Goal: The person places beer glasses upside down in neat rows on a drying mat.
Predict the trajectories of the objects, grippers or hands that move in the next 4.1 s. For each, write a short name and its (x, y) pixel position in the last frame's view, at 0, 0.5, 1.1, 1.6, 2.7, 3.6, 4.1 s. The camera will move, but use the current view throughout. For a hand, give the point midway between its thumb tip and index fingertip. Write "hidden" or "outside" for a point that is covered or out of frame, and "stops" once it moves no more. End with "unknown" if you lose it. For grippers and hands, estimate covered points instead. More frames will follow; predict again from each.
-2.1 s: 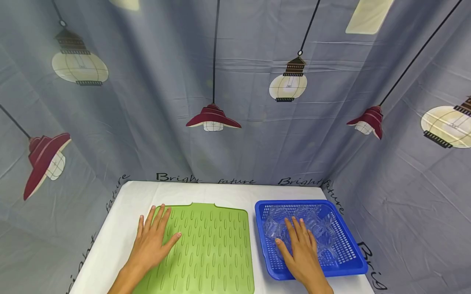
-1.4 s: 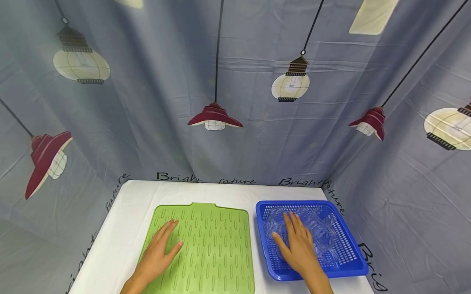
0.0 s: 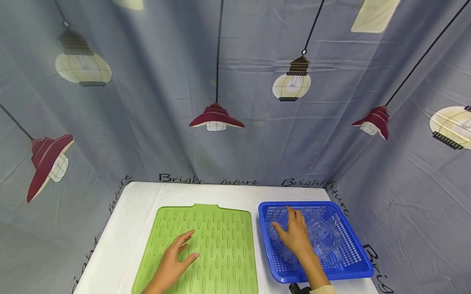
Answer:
clear glass beer mug: (280, 223) (279, 223) (280, 222) (282, 220) (281, 219) (273, 219) (267, 220)
left hand: (203, 242) (201, 239) (202, 240) (204, 241) (208, 242) (213, 243) (215, 243)
right hand: (287, 214) (288, 215) (289, 211) (291, 210) (289, 208) (280, 208) (274, 208)

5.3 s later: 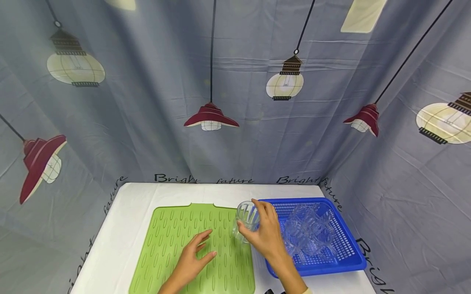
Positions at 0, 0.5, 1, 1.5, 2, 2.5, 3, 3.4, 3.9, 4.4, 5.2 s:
clear glass beer mug: (246, 220) (235, 226) (228, 233) (225, 235) (222, 238) (221, 238) (222, 240) (222, 241) (221, 242) (221, 243) (208, 247)
left hand: (221, 240) (223, 239) (224, 239) (225, 242) (227, 245) (228, 245) (226, 245) (223, 246) (220, 247) (218, 248) (211, 238)
right hand: (251, 211) (240, 218) (231, 225) (229, 226) (227, 228) (226, 229) (231, 229) (233, 227) (236, 226) (240, 226) (251, 223)

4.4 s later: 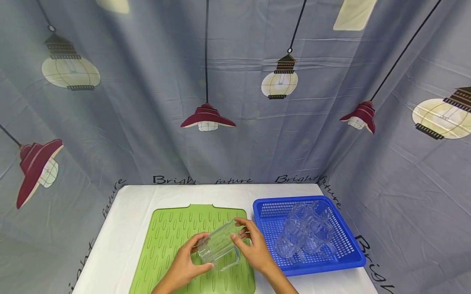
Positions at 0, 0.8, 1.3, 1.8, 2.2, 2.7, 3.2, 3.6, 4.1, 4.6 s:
clear glass beer mug: (220, 243) (206, 248) (197, 246) (195, 244) (190, 240) (188, 236) (185, 231) (182, 228) (182, 223) (178, 219)
left hand: (217, 249) (210, 238) (207, 237) (204, 236) (199, 232) (194, 229) (191, 223) (189, 218) (188, 214) (183, 211)
right hand: (238, 226) (249, 222) (251, 222) (262, 222) (275, 219) (285, 221) (290, 225) stops

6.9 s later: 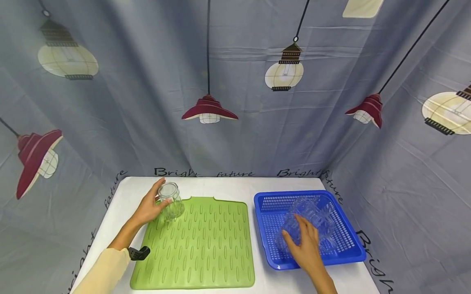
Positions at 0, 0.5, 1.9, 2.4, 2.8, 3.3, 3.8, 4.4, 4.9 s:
clear glass beer mug: (287, 238) (287, 238) (287, 238) (284, 236) (283, 231) (283, 226) (281, 223) (272, 218) (264, 217)
left hand: (173, 189) (171, 190) (170, 216) (172, 231) (175, 241) stops
right hand: (296, 223) (298, 225) (298, 224) (297, 222) (295, 220) (294, 216) (290, 212) (280, 208) (271, 207)

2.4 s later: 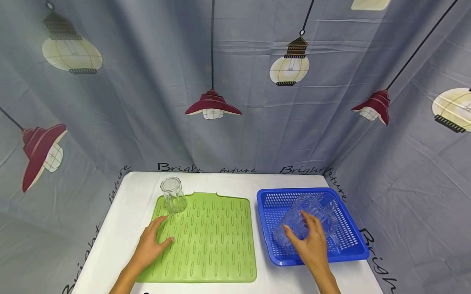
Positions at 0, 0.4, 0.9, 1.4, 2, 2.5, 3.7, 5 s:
clear glass beer mug: (286, 234) (286, 229) (285, 223) (284, 220) (275, 215) (267, 214) (249, 214) (238, 213)
left hand: (175, 226) (178, 236) stops
right hand: (300, 219) (298, 217) (297, 213) (294, 209) (283, 205) (274, 204) (255, 203) (243, 201)

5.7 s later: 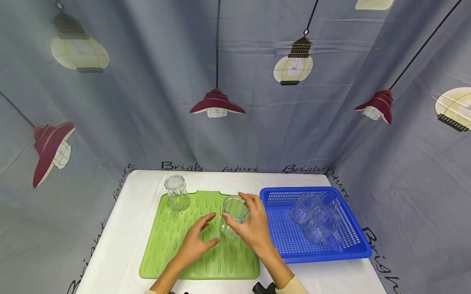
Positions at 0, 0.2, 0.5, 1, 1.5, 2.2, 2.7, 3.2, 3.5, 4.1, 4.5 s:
clear glass beer mug: (233, 216) (232, 217) (229, 219) (226, 221) (226, 221) (225, 221) (224, 221) (208, 229) (210, 229) (210, 226) (209, 223)
left hand: (224, 227) (227, 226) (230, 228) (232, 229) (227, 226) (225, 227) (219, 223) (218, 222) (219, 221) (219, 219) (218, 215)
right hand: (237, 204) (235, 206) (233, 208) (230, 211) (234, 209) (243, 208) (250, 205) (252, 205) (255, 205) (269, 204) (286, 200)

